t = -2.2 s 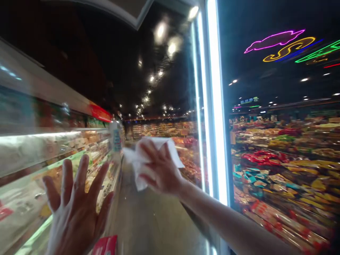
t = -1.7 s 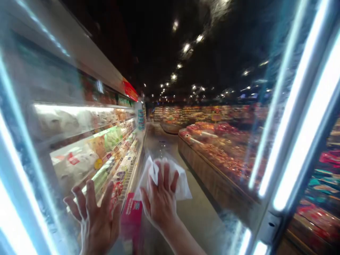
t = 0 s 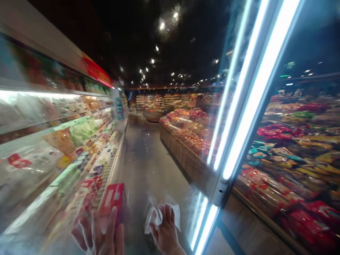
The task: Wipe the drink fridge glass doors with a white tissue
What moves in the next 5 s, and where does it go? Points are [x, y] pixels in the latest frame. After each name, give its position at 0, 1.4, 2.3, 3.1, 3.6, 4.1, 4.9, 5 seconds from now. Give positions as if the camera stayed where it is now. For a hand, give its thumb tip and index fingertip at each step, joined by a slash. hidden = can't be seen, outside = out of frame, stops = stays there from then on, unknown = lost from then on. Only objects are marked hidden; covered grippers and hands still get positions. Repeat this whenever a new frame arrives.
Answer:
white tissue: [163, 217] [155, 191] outside [49, 72] [192, 16] [233, 17] [212, 14] [167, 58]
right hand: [153, 216]/[149, 208] [143, 191]/[141, 177] outside [41, 83]/[19, 44] [153, 37]/outside [207, 34]/outside [168, 56]/[182, 2] [146, 75]/[148, 29]

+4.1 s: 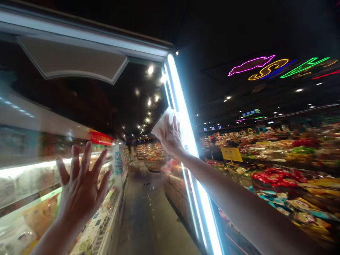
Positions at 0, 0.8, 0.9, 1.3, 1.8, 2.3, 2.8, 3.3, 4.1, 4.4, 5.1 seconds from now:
white tissue: [166, 126] [151, 130] [131, 150] [83, 169] [33, 196] [45, 218] outside outside outside [193, 231] outside
left hand: [107, 172]/[107, 149] [78, 186]/[79, 162] [68, 189]/[68, 164] [22, 206]/[13, 178] outside outside outside outside outside outside outside
right hand: [155, 133]/[162, 116] [133, 148]/[136, 127] [119, 160]/[119, 139] [68, 185]/[62, 163] [11, 215]/[7, 195] outside/[10, 240] outside outside outside outside/[193, 235] outside

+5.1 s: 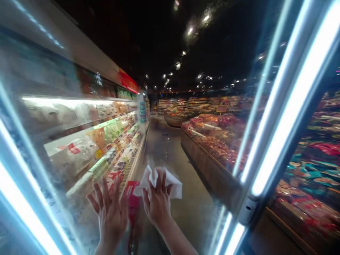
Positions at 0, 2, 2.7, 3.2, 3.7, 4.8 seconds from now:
white tissue: [159, 183] [200, 119] [219, 102] [230, 17] [116, 21] [79, 132]
left hand: [124, 197]/[120, 181] [135, 155]/[138, 139] [175, 133]/[194, 114] [136, 111]/[138, 87] [85, 125]/[75, 98] [97, 202]/[93, 189]
right hand: [146, 191]/[144, 176] [183, 128]/[188, 107] [204, 108]/[205, 81] [192, 46]/[203, 3] [95, 51]/[84, 7] [68, 153]/[55, 132]

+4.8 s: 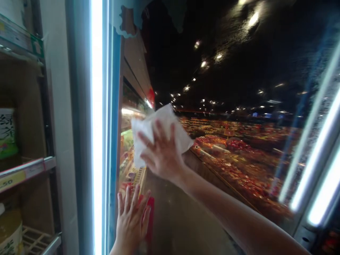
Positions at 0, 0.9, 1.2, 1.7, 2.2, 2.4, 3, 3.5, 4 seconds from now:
white tissue: [159, 136] [204, 196] [227, 209] [275, 197] [262, 180] [243, 219] [170, 217] [145, 223] [155, 231]
left hand: [149, 210]/[150, 194] [169, 213]/[171, 196] [198, 210]/[204, 193] [231, 213]/[240, 198] [226, 210]/[236, 196] [217, 210]/[225, 194] [140, 209]/[148, 195] [122, 226]/[134, 210] [125, 227]/[134, 211]
right hand: [143, 154]/[140, 133] [189, 194]/[186, 183] [211, 200]/[209, 185] [255, 199]/[274, 188] [243, 188]/[256, 174] [228, 216]/[237, 200] [159, 230]/[154, 214] [132, 234]/[133, 218] [144, 224]/[145, 207]

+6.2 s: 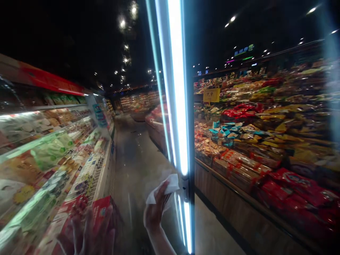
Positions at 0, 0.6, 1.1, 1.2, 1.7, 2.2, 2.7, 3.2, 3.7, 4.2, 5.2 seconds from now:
white tissue: hidden [125, 196] [45, 166] [1, 158] outside outside outside [83, 225] [132, 166] [139, 137] outside

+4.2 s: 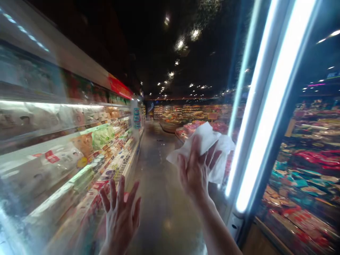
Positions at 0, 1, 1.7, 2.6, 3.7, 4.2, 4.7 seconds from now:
white tissue: [204, 151] [91, 203] [117, 171] [214, 173] [139, 116] [60, 38] [24, 71]
left hand: [136, 198]/[137, 184] [55, 200]/[45, 183] [63, 206]/[55, 191] [167, 205]/[175, 190] [82, 135]/[85, 112] [5, 128]/outside [2, 130]/outside
right hand: [176, 167]/[187, 148] [74, 204]/[78, 190] [95, 192]/[97, 180] [197, 185]/[210, 171] [126, 126]/[117, 115] [54, 87]/[41, 63] [17, 99]/outside

